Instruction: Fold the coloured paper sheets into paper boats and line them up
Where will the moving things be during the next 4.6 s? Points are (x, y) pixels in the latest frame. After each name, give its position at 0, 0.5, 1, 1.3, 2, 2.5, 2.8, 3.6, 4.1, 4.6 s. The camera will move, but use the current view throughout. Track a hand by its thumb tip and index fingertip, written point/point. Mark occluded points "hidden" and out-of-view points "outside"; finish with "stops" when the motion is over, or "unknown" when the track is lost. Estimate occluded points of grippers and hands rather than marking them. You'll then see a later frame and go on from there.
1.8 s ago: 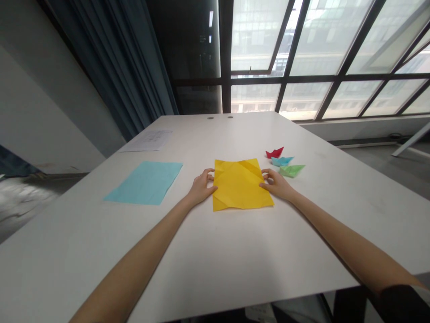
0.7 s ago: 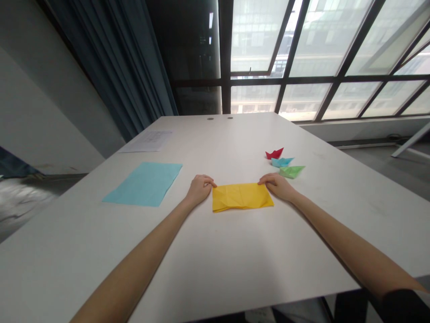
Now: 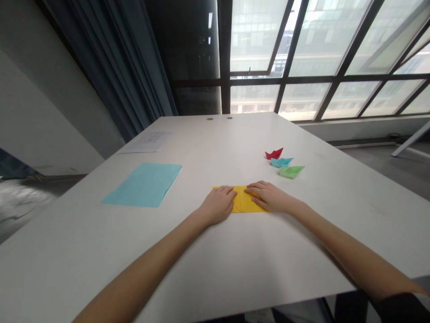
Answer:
yellow paper sheet: (242, 199) (242, 199) (242, 199) (241, 199) (244, 195) (239, 203) (237, 202) (236, 189) (237, 186) (239, 187)
left hand: (236, 201)/(239, 194) (235, 209)/(229, 186) (226, 218)/(221, 185) (226, 218)/(221, 184) (218, 201)/(211, 175) (214, 207)/(215, 184) (212, 197)/(211, 183) (216, 185)/(215, 179) (217, 185)/(215, 179) (217, 186)/(217, 182)
right hand: (252, 200)/(245, 192) (258, 209)/(251, 186) (270, 221)/(254, 186) (266, 217)/(252, 194) (266, 174)/(266, 173) (263, 188)/(252, 185) (258, 200)/(246, 195) (252, 202)/(245, 192) (260, 188)/(263, 169) (260, 186)/(261, 171)

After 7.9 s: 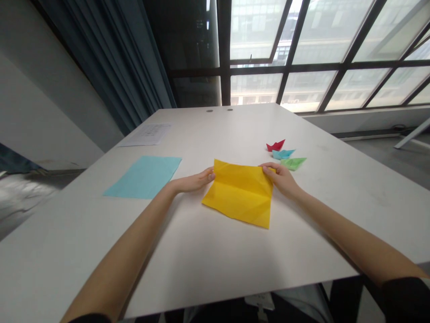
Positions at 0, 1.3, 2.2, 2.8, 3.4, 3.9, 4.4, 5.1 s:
yellow paper sheet: (241, 191) (239, 183) (238, 191) (239, 192) (236, 192) (235, 194) (243, 184) (238, 186)
left hand: (218, 177)/(220, 169) (205, 187)/(211, 179) (201, 180)/(208, 182) (240, 200)/(234, 182) (236, 205)/(221, 179) (232, 208)/(222, 179) (218, 178)/(210, 165) (223, 191)/(223, 184)
right hand: (262, 170)/(258, 172) (265, 176)/(263, 176) (271, 178)/(261, 180) (244, 202)/(239, 183) (255, 207)/(248, 178) (252, 197)/(247, 195) (263, 171)/(259, 166) (261, 180)/(258, 180)

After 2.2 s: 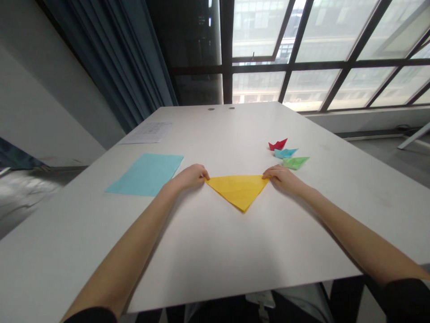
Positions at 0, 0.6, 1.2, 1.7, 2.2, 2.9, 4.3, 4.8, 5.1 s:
yellow paper sheet: (239, 189) (240, 190) (238, 191) (237, 193) (245, 182) (240, 184) (238, 180) (239, 191) (236, 192)
left hand: (202, 178)/(209, 180) (242, 198)/(236, 180) (238, 204)/(223, 177) (234, 206)/(223, 177) (219, 176)/(212, 163) (225, 190)/(224, 182) (205, 179)/(205, 181) (201, 180)/(209, 182) (215, 180)/(218, 183)
right hand: (273, 177)/(262, 179) (246, 200)/(241, 181) (256, 206)/(250, 176) (254, 196)/(249, 193) (266, 169)/(261, 164) (263, 179)/(259, 179) (267, 176)/(264, 173) (272, 177)/(264, 178) (263, 180)/(258, 179)

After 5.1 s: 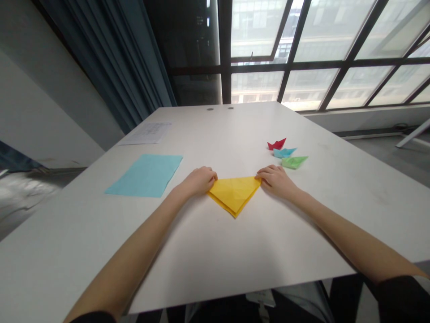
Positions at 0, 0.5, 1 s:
left hand: (214, 180)/(217, 183) (238, 194)/(233, 181) (233, 196)/(219, 175)
right hand: (262, 179)/(256, 179) (245, 197)/(239, 182) (256, 202)/(250, 176)

